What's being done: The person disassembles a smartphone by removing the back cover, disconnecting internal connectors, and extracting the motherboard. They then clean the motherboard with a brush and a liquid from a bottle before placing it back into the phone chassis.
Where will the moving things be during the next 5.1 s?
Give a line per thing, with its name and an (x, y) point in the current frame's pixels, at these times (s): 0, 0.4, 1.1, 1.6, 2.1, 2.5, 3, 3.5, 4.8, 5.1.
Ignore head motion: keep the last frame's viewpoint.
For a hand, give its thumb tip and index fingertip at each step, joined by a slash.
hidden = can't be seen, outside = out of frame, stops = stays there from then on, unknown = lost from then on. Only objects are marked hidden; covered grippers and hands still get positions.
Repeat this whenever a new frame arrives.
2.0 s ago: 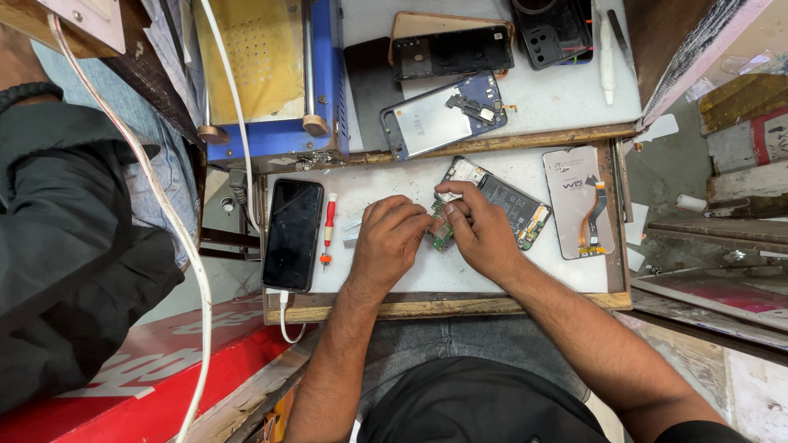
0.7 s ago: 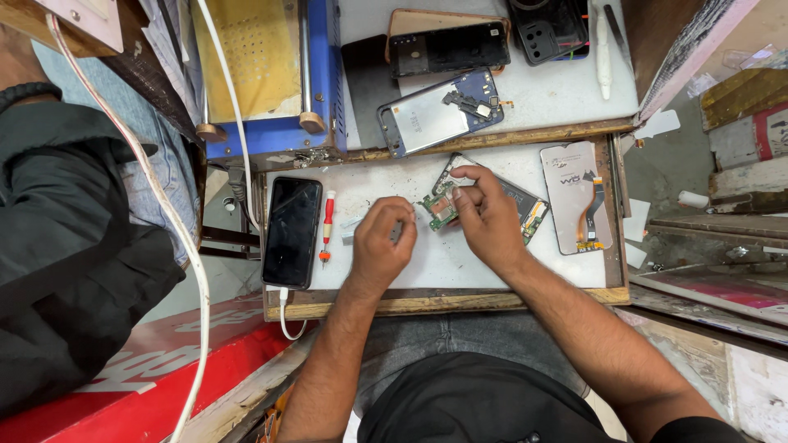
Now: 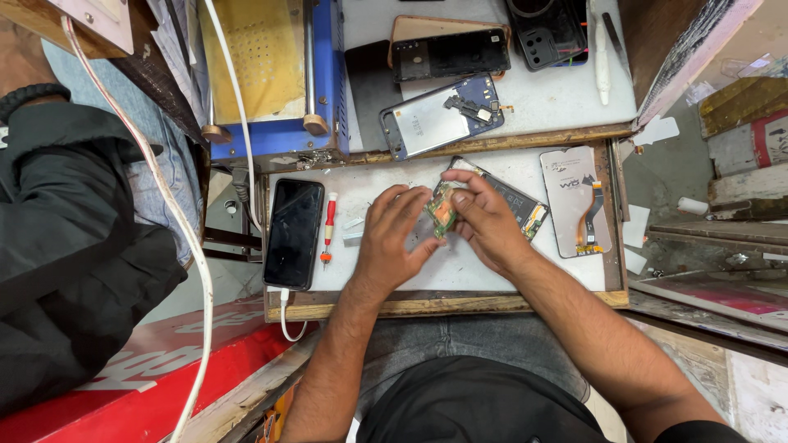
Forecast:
green phone motherboard: (443, 209) (468, 222) (473, 218) (476, 216) (475, 213) (480, 213) (478, 218) (475, 208) (462, 210) (473, 209)
white toothbrush: (602, 58) (602, 58) (602, 58) (559, 88) (455, 252) (471, 254) (448, 230) (467, 253) (427, 195) (432, 203)
left hand: (439, 239)/(424, 192) (472, 249)/(462, 192) (590, 119)/(606, 84) (518, 130)/(520, 88) (428, 291)/(433, 258) (441, 284)/(451, 248) (446, 279)/(454, 244) (443, 281)/(450, 248) (451, 217)/(451, 215) (435, 227)/(439, 205)
right hand: (455, 193)/(441, 178) (489, 177)/(437, 180) (476, 159)/(444, 165) (494, 159)/(448, 167) (504, 170)/(473, 191) (508, 170)/(477, 190) (514, 172)/(460, 192) (515, 165)/(468, 184) (513, 163)/(456, 170) (532, 157)/(478, 162)

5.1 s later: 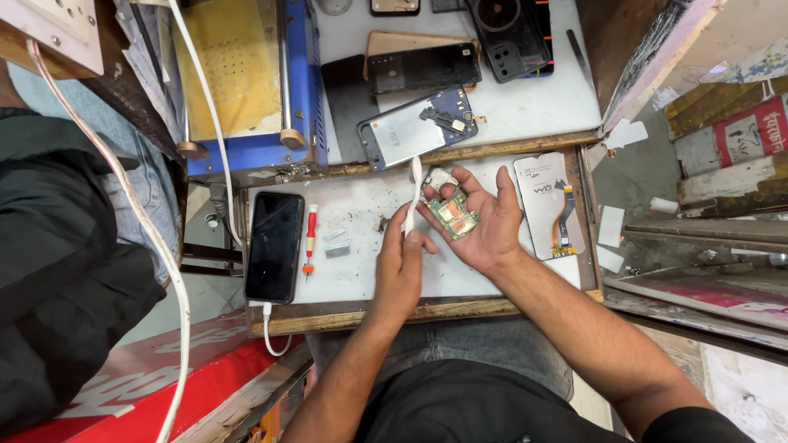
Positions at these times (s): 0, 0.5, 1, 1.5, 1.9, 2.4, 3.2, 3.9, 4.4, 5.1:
green phone motherboard: (453, 215) (447, 219) (461, 225) (470, 221) (468, 222) (465, 224) (456, 240) (458, 232) stops
white toothbrush: (411, 212) (451, 265) (440, 238) (450, 260) (447, 263) (444, 256) (423, 245) (428, 243) (441, 253) (361, 251)
left hand: (417, 235)/(421, 212) (454, 267)/(453, 228) (443, 251)/(444, 215) (429, 274)/(453, 235) (432, 277)/(447, 239) (434, 272)/(450, 230) (416, 265)/(438, 227) (437, 278)/(454, 236) (436, 274)/(455, 231) (371, 271)/(372, 237)
right hand: (508, 164)/(456, 170) (501, 164)/(430, 164) (498, 170)/(445, 158) (512, 162)/(486, 206) (511, 162)/(488, 209) (507, 166)/(468, 202) (491, 170)/(426, 196) (498, 170)/(437, 192) (498, 170)/(437, 190) (500, 169)/(441, 182)

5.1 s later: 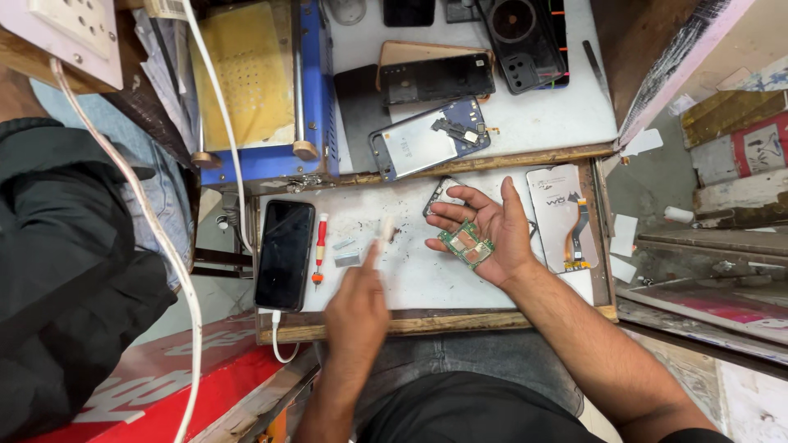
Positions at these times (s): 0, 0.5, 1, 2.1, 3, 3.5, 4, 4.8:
green phone motherboard: (468, 245) (455, 251) (448, 223) (444, 224) (435, 231) (433, 266) (438, 226) (438, 228)
white toothbrush: (371, 261) (344, 276) (344, 276) (351, 80) (395, 121) (347, 218) (335, 253) (319, 302)
clear spray bottle: (347, 11) (347, 11) (347, 11) (347, 11) (490, 74) (411, 226) (385, 259) (403, 257)
left hand: (380, 280)/(381, 246) (445, 282)/(434, 246) (421, 209)/(407, 177) (362, 75)/(354, 45) (481, 60)/(477, 33) (383, 207)/(371, 173) (413, 272)/(381, 212) (421, 265)/(408, 216)
right hand: (511, 180)/(451, 192) (483, 187)/(427, 198) (489, 184)/(441, 181) (484, 183)/(435, 181) (467, 187)/(420, 197) (458, 219)/(408, 216) (486, 191)/(433, 184) (494, 194)/(435, 179)

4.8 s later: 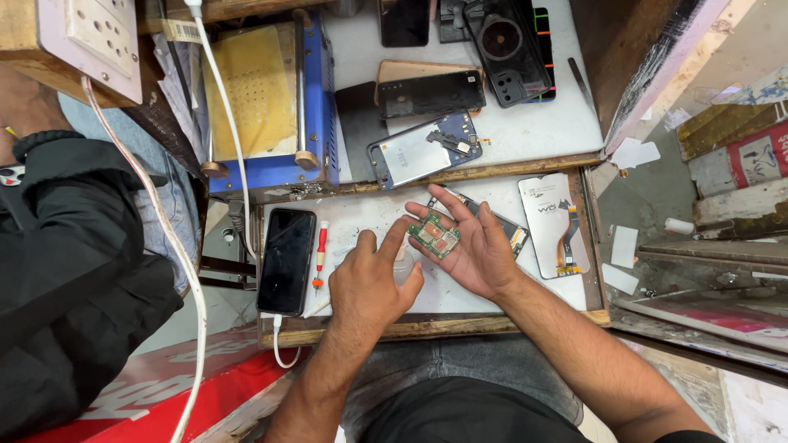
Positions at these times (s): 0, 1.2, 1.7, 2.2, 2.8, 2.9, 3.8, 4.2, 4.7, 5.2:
green phone motherboard: (435, 235) (450, 229) (455, 231) (429, 230) (444, 238) (456, 239) (465, 227) stops
white toothbrush: (319, 306) (371, 250) (412, 322) (413, 252) (450, 261) (434, 258) (440, 254) (435, 241) (434, 244) (438, 252)
clear spray bottle: (400, 262) (349, 33) stops
left hand: (419, 271)/(405, 223) (380, 179)/(378, 146) (418, 332)/(432, 307) (408, 247)/(405, 239) (449, 274)/(443, 246) (439, 274)/(435, 242) (432, 284)/(439, 235) (441, 277)/(451, 230) (440, 281)/(448, 230) (435, 287)/(443, 238)
right hand: (487, 201)/(431, 188) (474, 208)/(435, 184) (491, 194)/(443, 194) (482, 197)/(437, 208) (488, 197)/(439, 197) (490, 194)/(441, 197) (479, 198)/(442, 191) stops

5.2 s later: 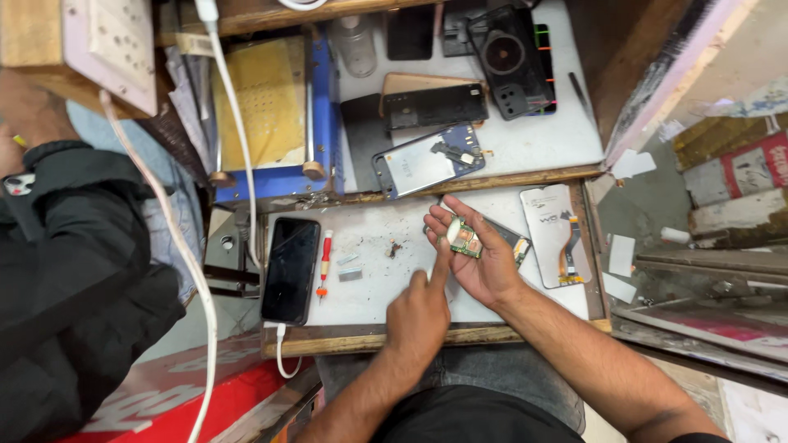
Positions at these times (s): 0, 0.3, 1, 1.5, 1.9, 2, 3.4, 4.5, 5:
green phone motherboard: (467, 240) (468, 242) (466, 237) (457, 243) (459, 238) (462, 239) (456, 237) (434, 224) (438, 226)
white toothbrush: (441, 261) (445, 253) (437, 263) (434, 258) (432, 256) (438, 250) (446, 281) (411, 278) (416, 279)
left hand: (437, 296)/(445, 247) (437, 291)/(445, 242) (430, 290)/(436, 243) (430, 292)/(436, 245) (428, 288)/(434, 241) (437, 285)/(441, 237) (440, 299)/(437, 269) (402, 298)/(400, 272) (406, 299)/(406, 275)
right hand: (483, 209)/(450, 197) (482, 210)/(450, 198) (479, 212)/(447, 197) (477, 212)/(444, 200) (479, 209)/(441, 199) (480, 209)/(441, 199) (487, 205)/(447, 195) (467, 211)/(431, 202) (470, 207)/(433, 204)

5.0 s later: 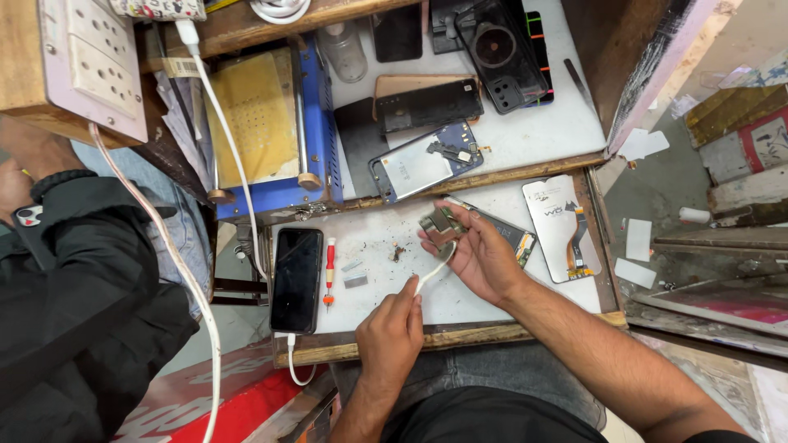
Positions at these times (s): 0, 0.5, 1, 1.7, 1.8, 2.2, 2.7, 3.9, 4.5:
green phone motherboard: (442, 226) (492, 251) (487, 257) (488, 257) (489, 256) (472, 249) (459, 247) (475, 242) (466, 242)
white toothbrush: (424, 281) (432, 292) (451, 279) (371, 291) (431, 289) (467, 273) (456, 262) (454, 258) (434, 259)
left hand: (415, 302)/(412, 278) (425, 314)/(423, 287) (434, 312)/(442, 285) (369, 312)/(367, 287) (415, 314)/(415, 292) (464, 280)/(459, 266) (429, 264)/(432, 243) (448, 297)/(452, 263) (433, 292)/(433, 256)
right hand: (473, 205)/(435, 204) (498, 214)/(474, 197) (503, 204)/(463, 196) (500, 204)/(464, 200) (499, 203)/(466, 200) (493, 191)/(465, 225) (480, 212)/(432, 196) (478, 252)/(467, 175) (469, 242)/(458, 182)

